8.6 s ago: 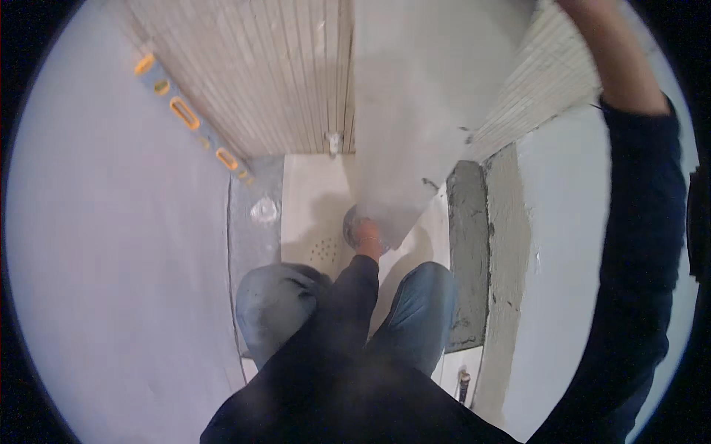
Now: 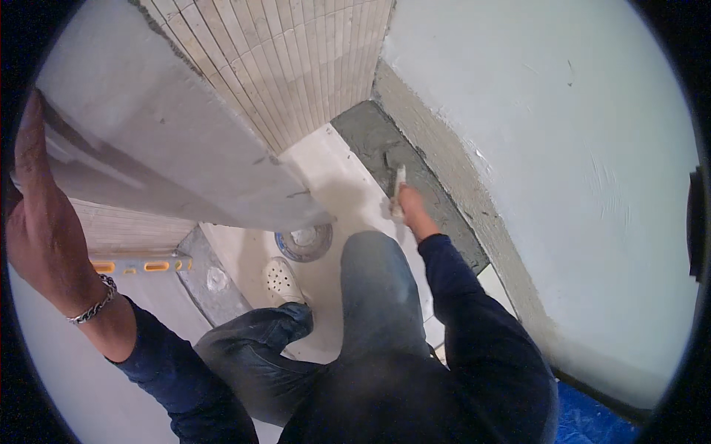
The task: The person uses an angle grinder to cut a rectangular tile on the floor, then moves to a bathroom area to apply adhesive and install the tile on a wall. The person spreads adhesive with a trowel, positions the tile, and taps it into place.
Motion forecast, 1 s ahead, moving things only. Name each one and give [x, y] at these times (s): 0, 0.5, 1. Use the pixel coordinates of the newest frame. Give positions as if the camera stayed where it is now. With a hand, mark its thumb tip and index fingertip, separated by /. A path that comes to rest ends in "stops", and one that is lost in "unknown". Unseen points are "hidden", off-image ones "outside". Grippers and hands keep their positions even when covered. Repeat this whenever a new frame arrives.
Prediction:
long white rectangular tile: [167, 150] [152, 150] [136, 150]
wooden-handled trowel: [399, 183] [369, 129] [381, 127]
right hand: [409, 183]/[407, 190] [368, 133]/[366, 143] [374, 138]/[383, 140]

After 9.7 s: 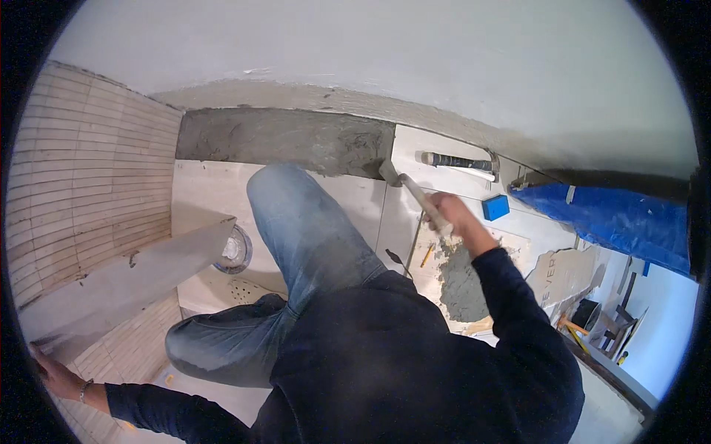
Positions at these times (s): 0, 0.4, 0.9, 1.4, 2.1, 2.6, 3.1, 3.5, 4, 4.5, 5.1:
long white rectangular tile: hidden hidden [108, 297] [112, 298] [113, 303] [113, 307] [113, 311] [77, 323] [91, 329] [80, 369] [156, 110]
wooden-handled trowel: [412, 192] [391, 186] [403, 192] [430, 201] [387, 186] [470, 234] [476, 285] hidden hidden hidden hidden
right hand: [426, 201]/[424, 206] [400, 193]/[395, 201] [422, 221]/[425, 215] [449, 241]/[450, 230] [403, 213]/[407, 212] [498, 243]/[503, 250] [490, 305]/[494, 306] [208, 172]/[203, 150] unknown

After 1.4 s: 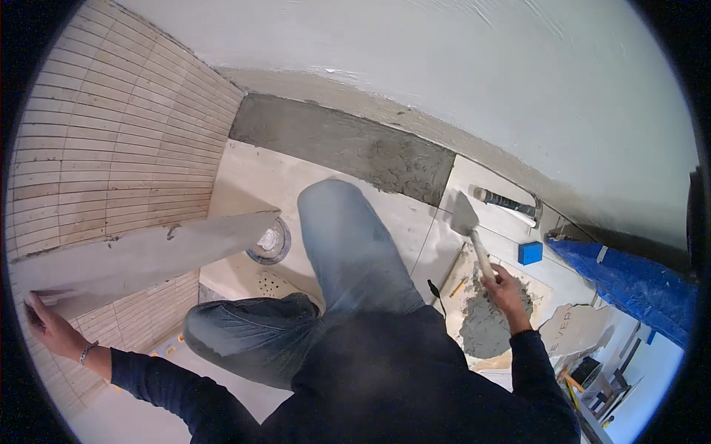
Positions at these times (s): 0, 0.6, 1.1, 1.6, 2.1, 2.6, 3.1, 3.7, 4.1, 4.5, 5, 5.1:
long white rectangular tile: [136, 261] [136, 267] [135, 270] [134, 274] [94, 282] [113, 296] [93, 340] [237, 85] [337, 110] [375, 108] [353, 127] [349, 129]
wooden-handled trowel: [474, 236] [439, 213] [504, 276] [494, 325] hidden hidden hidden hidden hidden hidden hidden hidden
right hand: [484, 279]/[487, 268] [449, 243]/[451, 242] [528, 289]/[530, 297] [502, 346]/[506, 348] [292, 167]/[289, 142] [30, 276]/[27, 258] unknown

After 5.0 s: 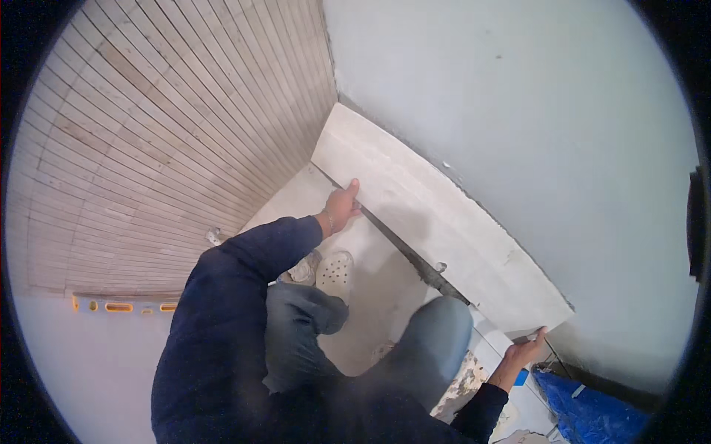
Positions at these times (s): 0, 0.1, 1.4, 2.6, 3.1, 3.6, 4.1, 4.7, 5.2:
long white rectangular tile: [435, 220] [430, 219] [414, 215] [407, 214] [419, 232] [411, 229] stops
left hand: [354, 180]/[357, 195] [354, 187]/[355, 201] [349, 188]/[347, 198] [347, 188]/[339, 194] [339, 192]/[336, 194] [334, 183]/[332, 187] [330, 183]/[331, 185] [326, 209]/[321, 201] [277, 230]/[271, 222]
right hand: [545, 327]/[540, 321] [536, 326]/[530, 320] [490, 296]/[482, 301] [479, 295]/[474, 308] [471, 304]/[473, 310] [466, 298]/[470, 305] [474, 305]/[482, 306] [469, 296]/[469, 308] [465, 294]/[465, 304]

